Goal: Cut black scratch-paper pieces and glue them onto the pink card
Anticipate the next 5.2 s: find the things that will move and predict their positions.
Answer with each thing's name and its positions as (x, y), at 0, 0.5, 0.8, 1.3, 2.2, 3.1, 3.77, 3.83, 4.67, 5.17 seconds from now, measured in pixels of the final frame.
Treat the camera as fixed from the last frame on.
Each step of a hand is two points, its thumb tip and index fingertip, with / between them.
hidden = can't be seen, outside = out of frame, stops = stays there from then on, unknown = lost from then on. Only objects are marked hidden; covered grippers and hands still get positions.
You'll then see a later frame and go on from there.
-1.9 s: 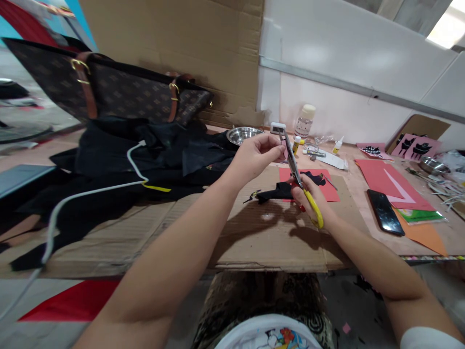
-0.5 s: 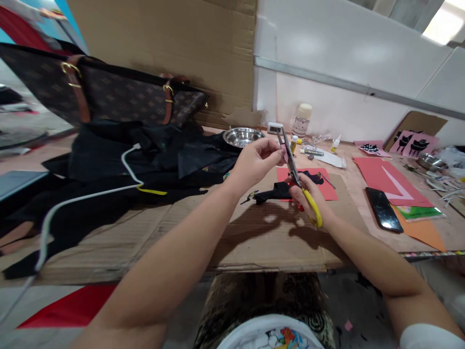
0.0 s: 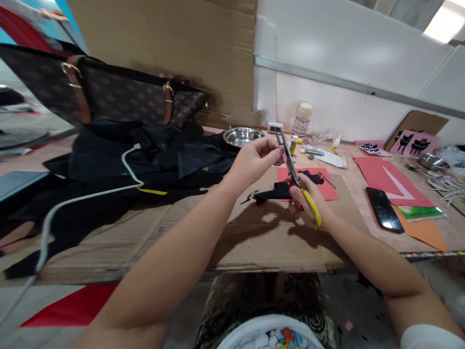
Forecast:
scissors with yellow and red handles: (297, 180) (297, 181) (297, 181) (297, 180) (297, 180) (295, 181) (295, 181) (295, 181) (306, 174) (312, 170)
small black scratch-paper piece: (280, 142) (281, 143) (280, 143) (280, 143) (282, 145) (279, 144) (279, 144) (279, 144) (284, 153) (293, 176)
left hand: (292, 149)/(281, 156) (290, 149)/(280, 155) (292, 149)/(281, 155) (291, 150)/(279, 155) (294, 153)/(281, 158) (289, 152)/(278, 156) (287, 152)/(278, 156) (287, 152)/(278, 156) (290, 158)/(282, 158) (297, 171)/(295, 168)

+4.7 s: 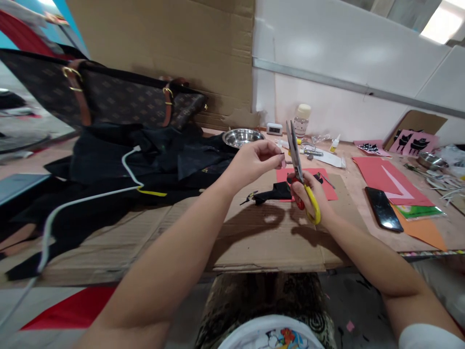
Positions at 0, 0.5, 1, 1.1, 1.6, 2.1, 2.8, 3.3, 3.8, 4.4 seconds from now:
scissors with yellow and red handles: (305, 175) (311, 171) (316, 166) (315, 166) (297, 179) stops
small black scratch-paper piece: (283, 154) (292, 176) (297, 178) (297, 178) (284, 151) (287, 154) stops
left hand: (289, 159)/(280, 159) (295, 171)/(294, 168) (300, 180)/(297, 180) (299, 179)/(295, 180) (288, 154)/(279, 156) (293, 156)/(282, 159) stops

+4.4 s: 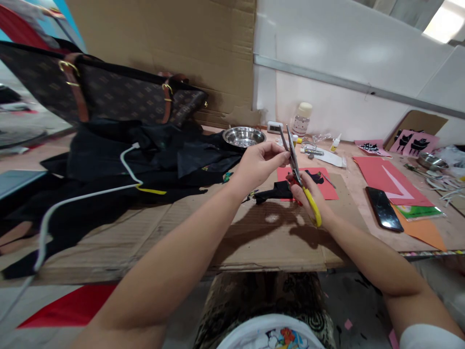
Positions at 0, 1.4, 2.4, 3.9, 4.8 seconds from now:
scissors with yellow and red handles: (299, 178) (302, 174) (323, 163) (327, 178) (332, 177)
small black scratch-paper piece: (289, 152) (289, 148) (302, 180) (274, 184) (286, 203)
small white glue bottle: (280, 148) (280, 148) (280, 148) (280, 148) (299, 177)
left hand: (294, 155)/(286, 159) (293, 151)/(288, 153) (307, 177)/(302, 173) (275, 187)/(274, 189) (286, 201)/(286, 203)
right hand: (286, 184)/(287, 179) (290, 179)/(291, 177) (301, 173)/(308, 163) (322, 172)/(320, 166) (284, 183)/(290, 184)

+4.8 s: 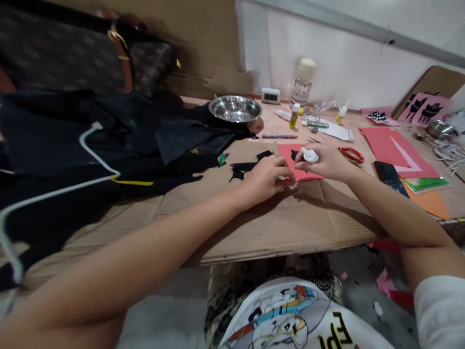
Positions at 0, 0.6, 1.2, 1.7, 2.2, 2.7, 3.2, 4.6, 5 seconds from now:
small black scratch-paper piece: (294, 184) (295, 189) (292, 193) stops
small white glue bottle: (310, 156) (309, 180) (304, 188) (304, 192) (304, 189) (304, 194) stops
left hand: (293, 183)/(293, 184) (290, 192)/(290, 193) (292, 192)/(290, 195) (290, 193)/(293, 195) (292, 201)/(292, 196) (290, 193)/(290, 195) stops
right hand: (292, 164)/(297, 163) (297, 190)/(300, 190) (293, 197)/(297, 197) (297, 198)/(296, 200) (296, 196)/(296, 197) (297, 199)/(295, 200) (298, 197)/(297, 201) (297, 198)/(296, 201) (296, 197)/(294, 198)

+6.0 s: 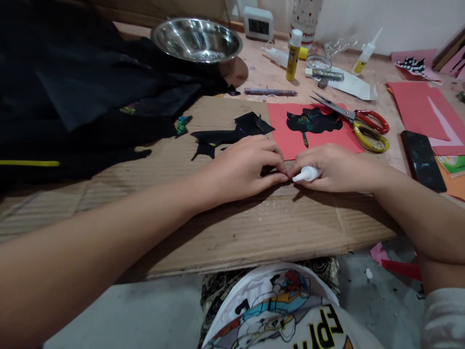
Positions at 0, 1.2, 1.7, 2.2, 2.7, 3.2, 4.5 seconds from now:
small white glue bottle: (307, 174) (303, 175) (303, 175) (303, 175) (303, 176) (300, 175) (318, 178)
right hand: (298, 182)/(290, 183) (288, 187)/(287, 183) (288, 181)/(290, 183) (289, 180)/(290, 183) (288, 181)/(288, 183) (288, 180)/(289, 179) (304, 187)/(293, 187)

